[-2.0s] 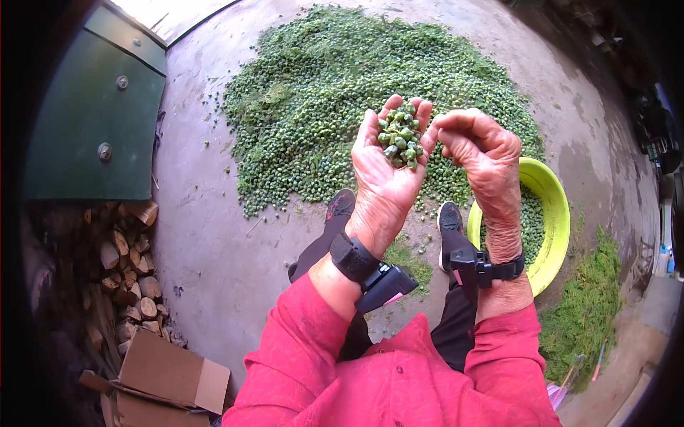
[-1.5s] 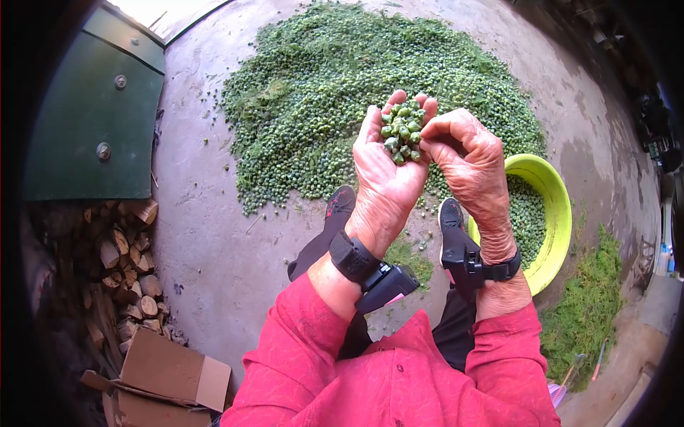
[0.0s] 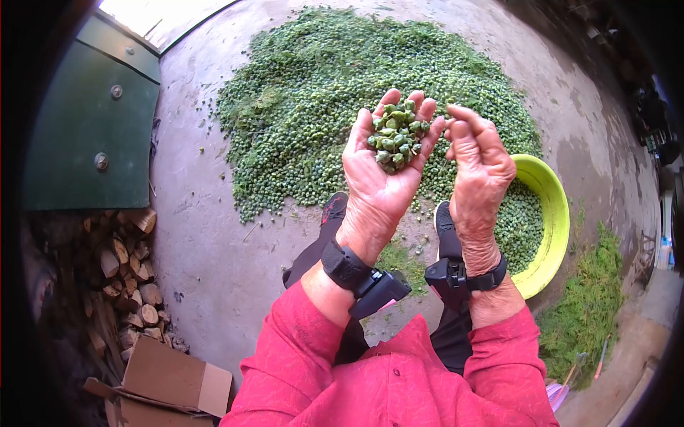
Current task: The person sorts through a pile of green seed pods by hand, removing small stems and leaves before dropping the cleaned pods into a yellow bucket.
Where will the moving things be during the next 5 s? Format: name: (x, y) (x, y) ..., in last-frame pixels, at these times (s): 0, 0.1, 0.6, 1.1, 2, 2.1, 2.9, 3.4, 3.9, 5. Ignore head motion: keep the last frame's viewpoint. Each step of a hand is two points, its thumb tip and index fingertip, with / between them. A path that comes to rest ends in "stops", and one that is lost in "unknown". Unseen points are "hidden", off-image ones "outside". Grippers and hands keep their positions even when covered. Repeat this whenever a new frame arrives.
handful of green seed pods: (397, 136) (398, 136) (401, 139) (414, 149) (396, 140) (394, 138) (388, 136) (418, 144) (427, 154) (461, 160)
left hand: (365, 111)/(395, 92) (367, 111)/(397, 91) (370, 116)/(400, 98) (389, 120)/(416, 107) (371, 115)/(392, 104) (367, 114)/(388, 103) (359, 113)/(384, 100) (382, 108)/(417, 102) (383, 118)/(412, 91) (434, 123)/(437, 116)
right hand: (449, 125)/(445, 112) (466, 124)/(456, 111) (467, 132)/(437, 118) (521, 117)/(484, 100) (436, 155)/(436, 148) (426, 167)/(427, 156) (440, 171)/(438, 163) (462, 123)/(434, 108) (457, 127)/(434, 119) (477, 130)/(458, 128)

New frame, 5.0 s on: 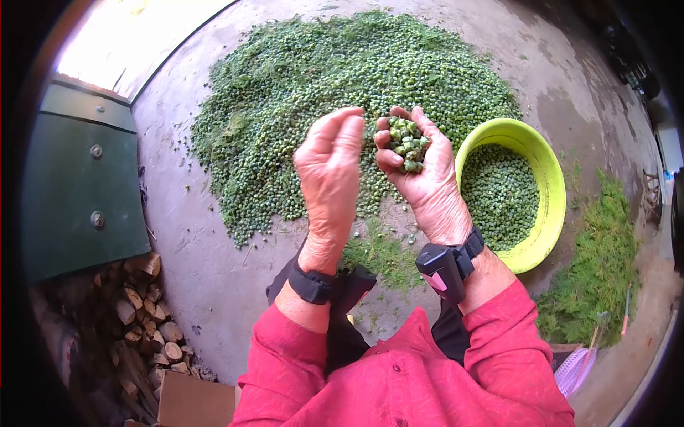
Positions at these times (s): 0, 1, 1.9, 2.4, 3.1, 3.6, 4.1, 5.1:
single green seed pod: hidden (355, 140) (375, 147) (378, 150) hidden hidden hidden hidden
left hand: (351, 118)/(357, 108) (338, 120)/(348, 117) (358, 125)/(368, 126) (365, 130)/(373, 130) (439, 246)/(439, 236) (419, 300)/(417, 287) (335, 269)/(346, 242) (348, 242)/(352, 210)
right hand: (417, 108)/(395, 111) (426, 109)/(403, 114) (515, 122)/(510, 114) (384, 157)/(385, 141) (531, 136)/(538, 131) (433, 132)/(436, 130) (400, 149)/(414, 142) (364, 149)/(365, 145)

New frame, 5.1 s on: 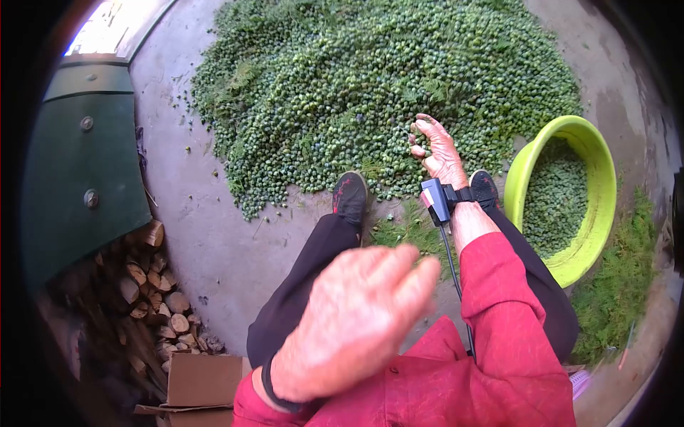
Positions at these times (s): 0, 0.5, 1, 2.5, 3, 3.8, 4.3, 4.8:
handful of green seed pods with stems: (419, 141) (370, 191) (444, 221) (463, 173) (446, 166) (446, 172) (473, 186) (489, 226)
left hand: (415, 308)/(429, 264) (295, 131)/(339, 128) (369, 142)/(433, 112) (380, 108)/(442, 78) (354, 105)/(423, 72) (382, 107)/(439, 89) (435, 117)/(466, 105) (505, 161)/(512, 137)
right hand: (419, 121)/(419, 116) (357, 149)/(333, 116) (550, 181)/(465, 138) (605, 134)/(591, 91) (506, 164)/(518, 133) (494, 200)/(491, 167) (556, 130)/(545, 115) (531, 134)/(528, 121)

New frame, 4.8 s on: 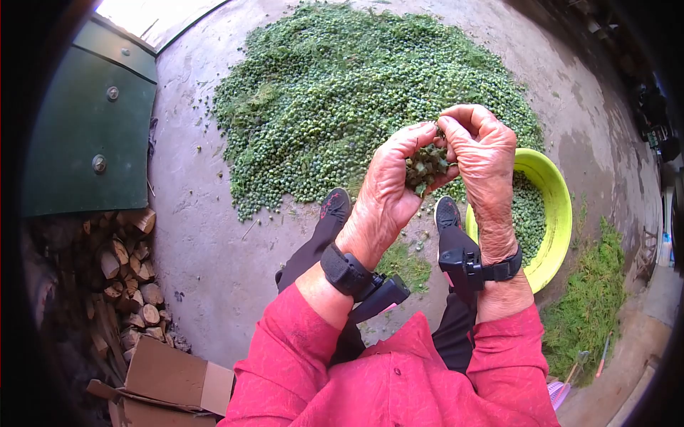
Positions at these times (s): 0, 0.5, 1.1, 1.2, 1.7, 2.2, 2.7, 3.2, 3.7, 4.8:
handful of green seed pods with stems: (425, 165) (417, 161) (403, 158) (410, 175) (416, 160) (416, 151) (429, 159) (419, 158) (419, 155) (392, 140)
left hand: (427, 128)/(435, 124) (411, 125)/(425, 132) (399, 120)/(407, 119) (409, 124)/(419, 123) (411, 128)/(419, 119) (383, 113)/(415, 108) (400, 120)/(429, 117) (395, 119)/(424, 112) (393, 119)/(420, 114) (362, 116)/(389, 104)
right hand: (442, 120)/(442, 116) (456, 109)/(453, 108) (414, 151)/(411, 127) (407, 151)/(405, 126) (467, 107)/(459, 105) (449, 129)/(444, 113) (444, 123)/(438, 120) (442, 137)/(432, 127) (447, 125)/(445, 116) (410, 164)/(404, 140)

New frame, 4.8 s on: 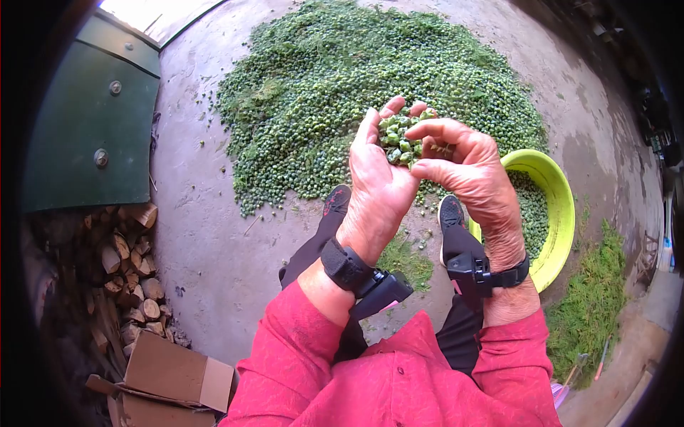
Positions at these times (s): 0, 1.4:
handful of green seed pods with stems: (401, 138) (419, 150)
left hand: (370, 112)/(398, 101) (414, 116)/(421, 112)
right hand: (420, 162)/(414, 138) (489, 138)/(481, 131)

